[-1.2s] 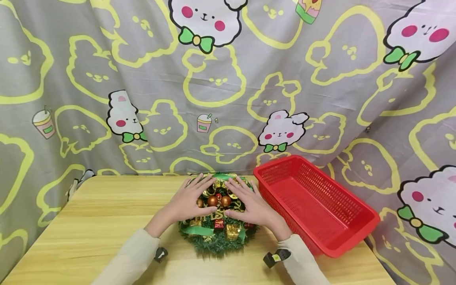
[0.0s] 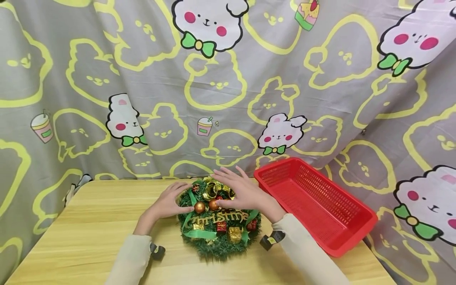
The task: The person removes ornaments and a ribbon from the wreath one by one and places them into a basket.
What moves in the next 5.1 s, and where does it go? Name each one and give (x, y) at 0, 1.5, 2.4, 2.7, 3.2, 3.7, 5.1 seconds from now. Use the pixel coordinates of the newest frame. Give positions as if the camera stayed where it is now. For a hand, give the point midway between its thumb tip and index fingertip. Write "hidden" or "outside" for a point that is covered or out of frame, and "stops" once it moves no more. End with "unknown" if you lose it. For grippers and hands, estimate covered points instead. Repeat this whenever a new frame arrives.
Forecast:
orange ball ornament: (199, 207) (199, 208) (200, 208) (199, 208) (200, 206) (205, 198) (267, 161)
left hand: (192, 197) (186, 207) stops
right hand: (213, 191) (197, 210) (199, 212) (198, 212) (199, 210) (204, 201) (268, 163)

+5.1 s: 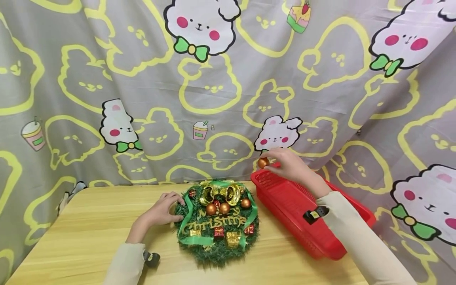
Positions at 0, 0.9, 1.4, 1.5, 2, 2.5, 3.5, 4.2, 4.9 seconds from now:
orange ball ornament: (263, 163) (283, 175) (284, 184) (284, 184) (282, 186) stops
right hand: (264, 165) (285, 177) (284, 186) (283, 186) (281, 188) (280, 189) (279, 189) (272, 172) (232, 182)

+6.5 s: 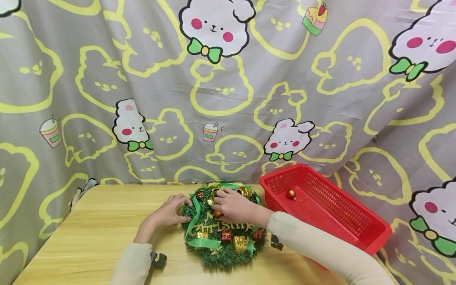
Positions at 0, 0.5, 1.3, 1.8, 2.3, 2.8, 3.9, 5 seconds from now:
orange ball ornament: (218, 212) (218, 213) (217, 211) (222, 203) (235, 187) (261, 165) (301, 173) (301, 190)
right hand: (216, 217) (218, 217) (215, 216) (220, 205) (234, 189) (262, 167) (302, 175) (302, 191)

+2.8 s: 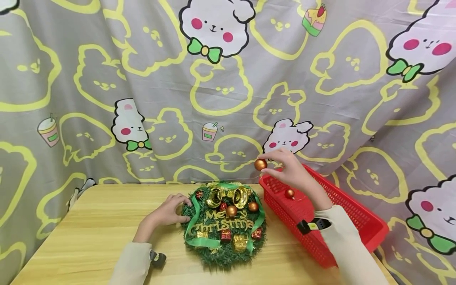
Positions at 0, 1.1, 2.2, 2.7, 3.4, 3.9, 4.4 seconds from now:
orange ball ornament: (261, 165) (300, 173) (300, 190) (299, 193) stops
right hand: (261, 167) (301, 174) (300, 190) (299, 195) (298, 194) (297, 189) (296, 173)

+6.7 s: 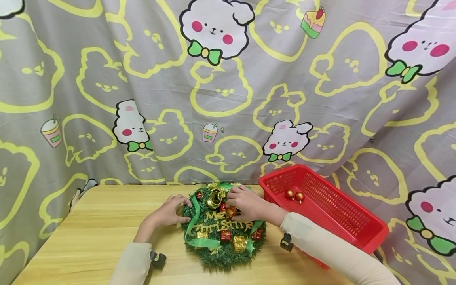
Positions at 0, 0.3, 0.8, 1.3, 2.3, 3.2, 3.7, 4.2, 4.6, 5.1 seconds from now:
orange ball ornament: (231, 211) (232, 211) (231, 212) (231, 211) (232, 206) (239, 192) (258, 178) (274, 171) (281, 172) (285, 176)
right hand: (229, 215) (229, 215) (229, 215) (229, 215) (232, 210) (238, 194) (259, 179) (275, 173) (283, 173) (286, 177)

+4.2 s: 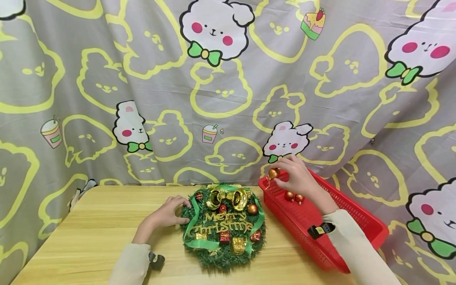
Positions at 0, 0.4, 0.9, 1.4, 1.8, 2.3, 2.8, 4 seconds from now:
orange ball ornament: (274, 173) (281, 173) (284, 177) (284, 180) (284, 185) (283, 190) (282, 195) (282, 197)
right hand: (274, 174) (283, 174) (286, 178) (286, 183) (285, 186) (283, 191) (282, 196) (283, 200)

